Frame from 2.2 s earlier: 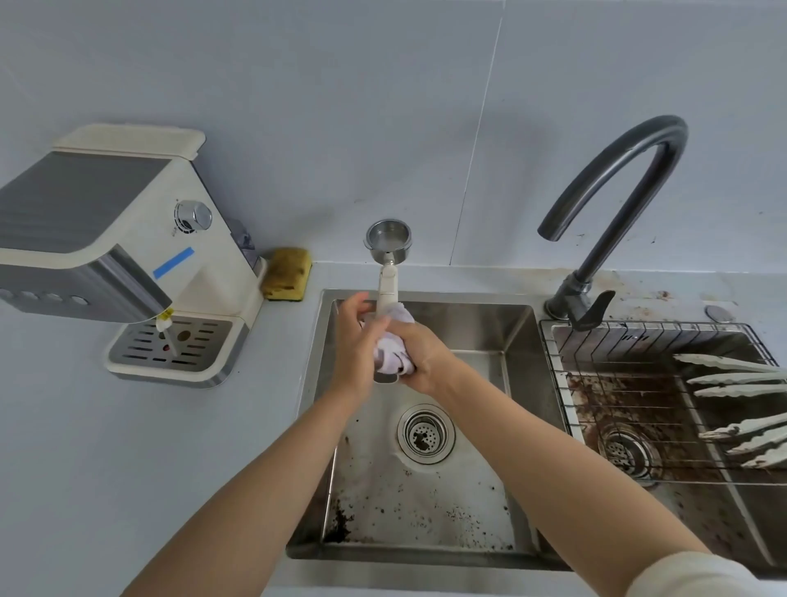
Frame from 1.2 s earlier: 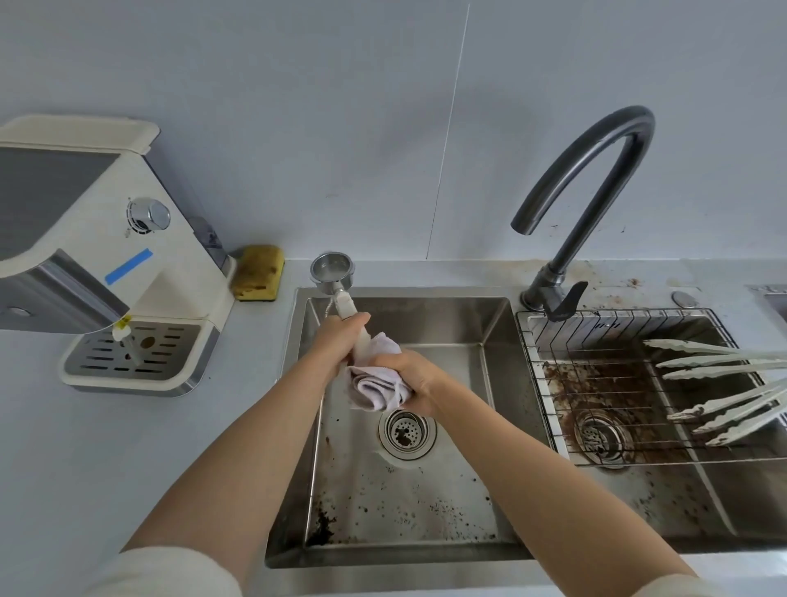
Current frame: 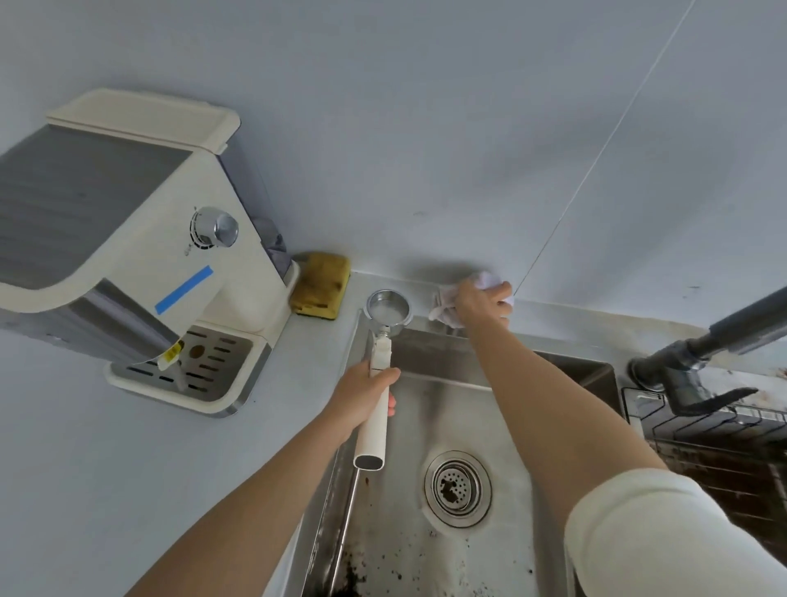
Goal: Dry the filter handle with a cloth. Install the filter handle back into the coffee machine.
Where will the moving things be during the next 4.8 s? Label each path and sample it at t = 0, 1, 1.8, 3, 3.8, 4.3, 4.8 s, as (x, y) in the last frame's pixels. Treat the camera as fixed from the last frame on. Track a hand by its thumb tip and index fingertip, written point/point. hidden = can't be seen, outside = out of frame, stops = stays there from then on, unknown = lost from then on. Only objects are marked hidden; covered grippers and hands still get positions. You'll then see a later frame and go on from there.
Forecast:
cream filter handle with steel basket: (379, 375) (385, 392) (374, 558) outside (67, 355) (66, 340) (76, 325)
left hand: (397, 371)/(394, 377) (405, 385)/(400, 395) (416, 583)/(406, 587) outside (20, 377)/(27, 352) (20, 354)/(21, 340) (45, 334)/(41, 323)
right hand: (472, 283)/(504, 290) (432, 310)/(448, 293) (371, 508)/(370, 495) (4, 459)/(15, 429) outside (8, 238)/(104, 195) outside/(115, 232)

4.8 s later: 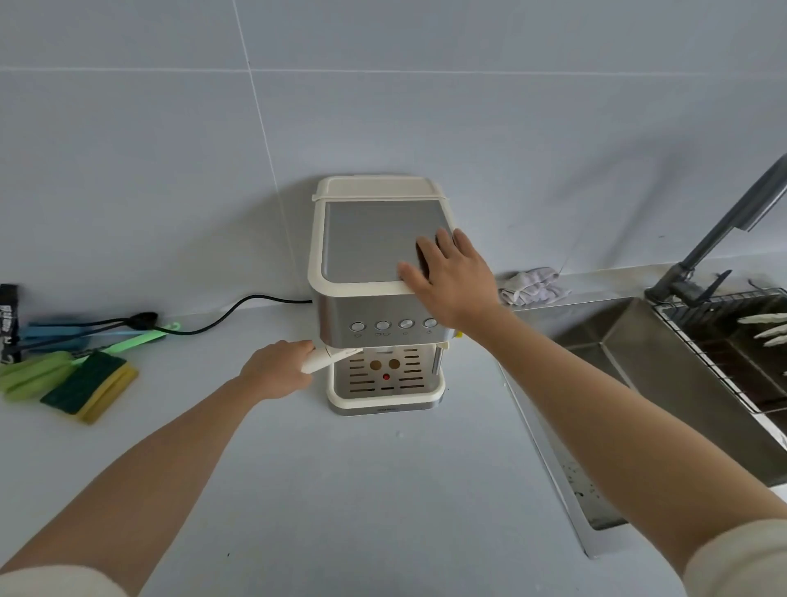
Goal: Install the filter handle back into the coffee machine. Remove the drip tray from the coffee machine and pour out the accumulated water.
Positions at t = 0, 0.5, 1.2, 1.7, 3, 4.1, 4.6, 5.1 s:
cream filter handle with steel basket: (330, 356) (323, 350) (350, 363) (364, 371) (383, 376) stops
slotted metal drip grate: (386, 373) (386, 373) (386, 373) (386, 373) (386, 373) (393, 376) (394, 378) (392, 390)
left hand: (305, 371)/(302, 362) (314, 352)/(319, 340) (339, 381)/(330, 370) (368, 408)/(359, 385) (400, 397)/(387, 378) (367, 414)/(341, 369) (366, 414)/(348, 358) (365, 433)/(335, 364)
right hand: (402, 261)/(422, 254) (401, 264)/(422, 254) (402, 263)/(422, 257) (397, 260)/(423, 255) (402, 261)/(426, 245) (416, 402)/(428, 356) (411, 407)/(419, 367) (418, 425)/(421, 358)

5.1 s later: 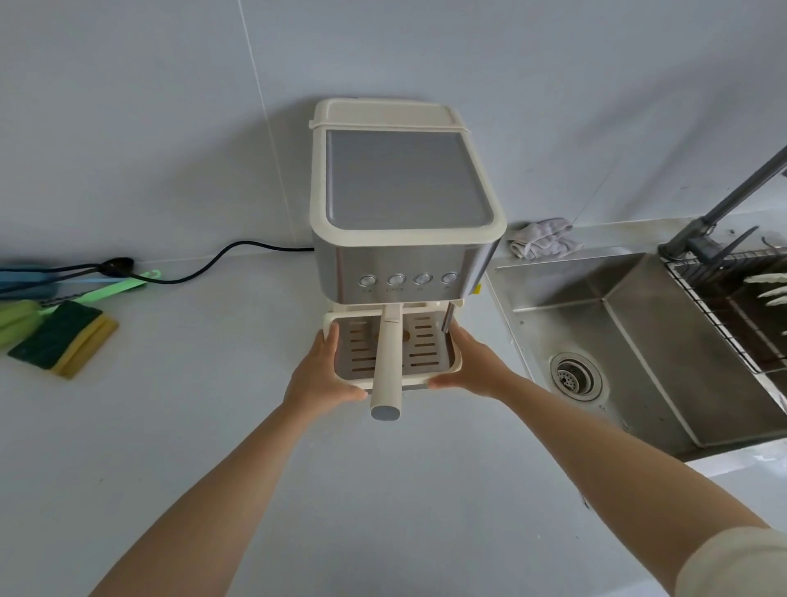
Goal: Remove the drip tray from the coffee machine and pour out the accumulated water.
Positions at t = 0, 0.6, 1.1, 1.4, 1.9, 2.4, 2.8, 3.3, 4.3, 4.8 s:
cream drip tray with red float: (393, 351) (438, 436) (488, 509) (490, 511) (486, 508) stops
slotted metal drip grate: (397, 346) (434, 426) (476, 493) (480, 493) (477, 491) (476, 492) (408, 483) (313, 521) stops
left hand: (368, 390)/(335, 318) (406, 486)/(373, 395) (464, 567)/(405, 469) (470, 571)/(410, 469) (491, 546)/(465, 476) (489, 544)/(465, 481) (420, 529)/(398, 472) (320, 574)/(304, 514) (422, 557)/(371, 463) (462, 585)/(411, 471)
right hand: (425, 382)/(429, 314) (471, 473)/(473, 389) (529, 548)/(516, 444) (535, 557)/(519, 451) (507, 539)/(490, 482) (506, 543)/(487, 491) (435, 534)/(417, 479) (340, 569)/(325, 510) (410, 535)/(402, 434) (513, 566)/(535, 434)

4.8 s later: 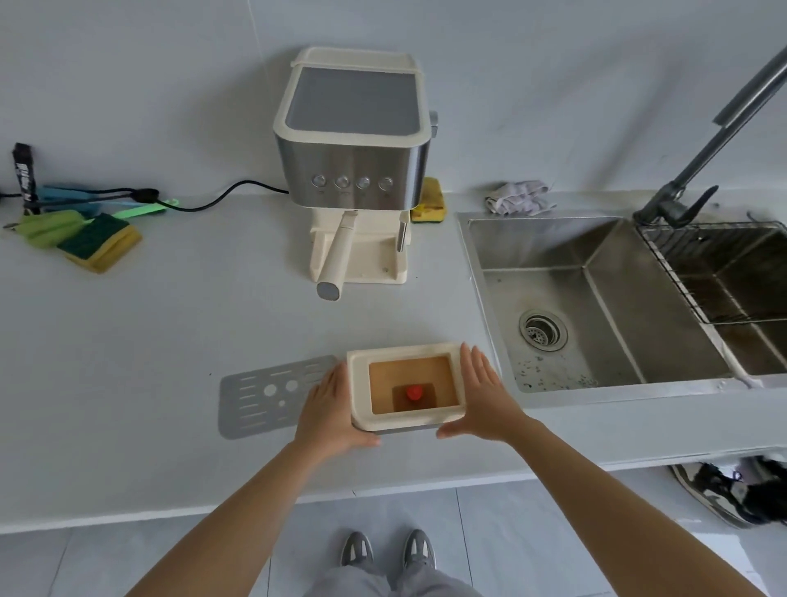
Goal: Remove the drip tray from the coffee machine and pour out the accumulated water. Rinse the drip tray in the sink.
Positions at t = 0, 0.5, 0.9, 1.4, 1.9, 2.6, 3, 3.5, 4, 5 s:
cream drip tray with red float: (408, 388) (421, 376) (479, 328) (578, 275) (606, 261) (597, 248) (592, 247) (589, 266) (593, 247) (606, 240)
left hand: (384, 444)/(358, 361) (392, 424)/(368, 345) (447, 370)/(427, 293) (558, 314)/(531, 252) (584, 286)/(554, 233) (580, 240)/(550, 216) (579, 219)/(546, 220) (579, 220)/(545, 247) (577, 226)/(536, 238) (568, 241)/(565, 239)
right hand: (428, 434)/(465, 339) (446, 421)/(483, 338) (500, 375)/(524, 309) (605, 308)/(611, 256) (638, 293)/(623, 253) (614, 273)/(613, 265) (611, 262)/(619, 274) (608, 255)/(592, 286) (619, 239)/(609, 267) (638, 263)/(646, 231)

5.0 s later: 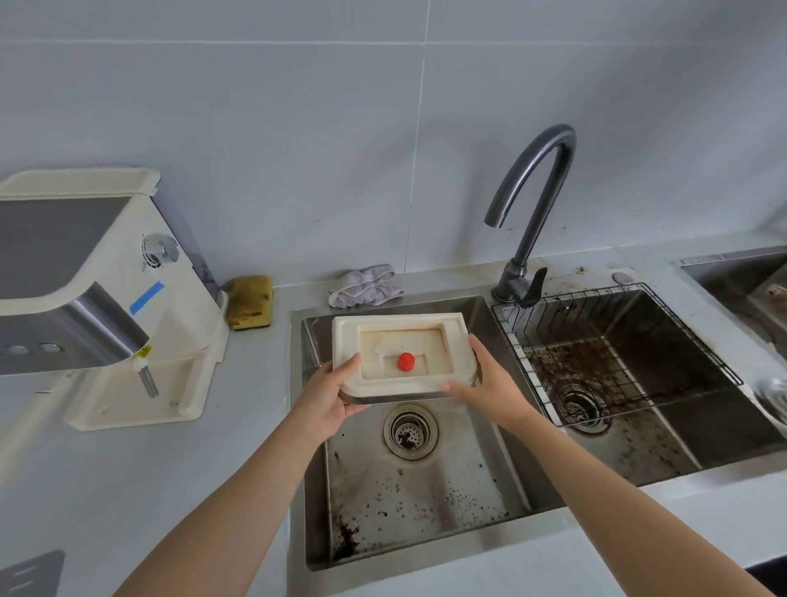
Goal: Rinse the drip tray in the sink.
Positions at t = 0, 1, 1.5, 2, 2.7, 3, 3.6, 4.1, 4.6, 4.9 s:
cream drip tray with red float: (403, 356) (454, 332) (456, 331) (454, 332) (444, 332) (441, 332) (430, 334) (424, 308) (438, 301) (456, 319)
dark metal faucet lever: (534, 288) (538, 285) (527, 284) (538, 284) (543, 284) (542, 285) (554, 278) stops
left hand: (362, 360)/(364, 356) (417, 338)/(416, 335) (417, 336)/(417, 333) (415, 338)/(416, 336) (408, 338)/(405, 334) (405, 339)/(402, 336) (390, 344)/(393, 338) (372, 315)/(381, 313) (387, 308)/(397, 308) (406, 329)/(417, 333)
right hand: (437, 385)/(456, 336) (535, 252)/(519, 266) (504, 263)/(512, 276) (526, 277)/(522, 281) (528, 283)/(529, 282) (522, 271)/(514, 275) (478, 301)/(468, 306) (474, 273)/(461, 277) (486, 266)/(474, 271) (501, 285)/(491, 291)

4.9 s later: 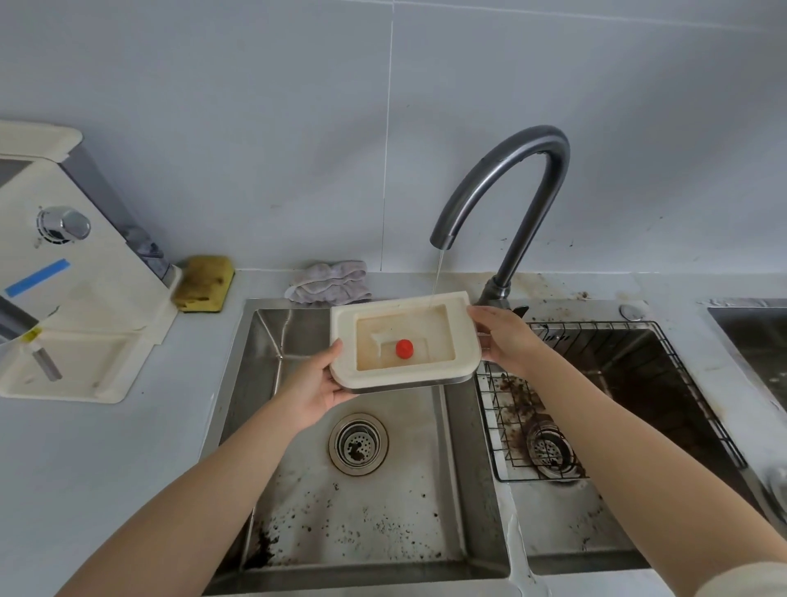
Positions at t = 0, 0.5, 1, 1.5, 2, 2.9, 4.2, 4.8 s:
cream drip tray with red float: (405, 341) (427, 360) (461, 352) (478, 337) (480, 309) (463, 291) (414, 277) (403, 290)
left hand: (345, 344)/(358, 349) (370, 364)/(376, 368) (402, 350)/(408, 356) (420, 329)/(425, 333) (419, 308)/(425, 302) (402, 294)/(405, 271) (367, 267)/(365, 241) (363, 262)/(357, 249)
right hand: (464, 310)/(452, 314) (490, 330)/(475, 332) (528, 329)/(512, 330) (551, 317)/(535, 312) (559, 286)/(548, 272) (544, 274)/(529, 256) (481, 289)/(468, 275) (464, 306)/(449, 303)

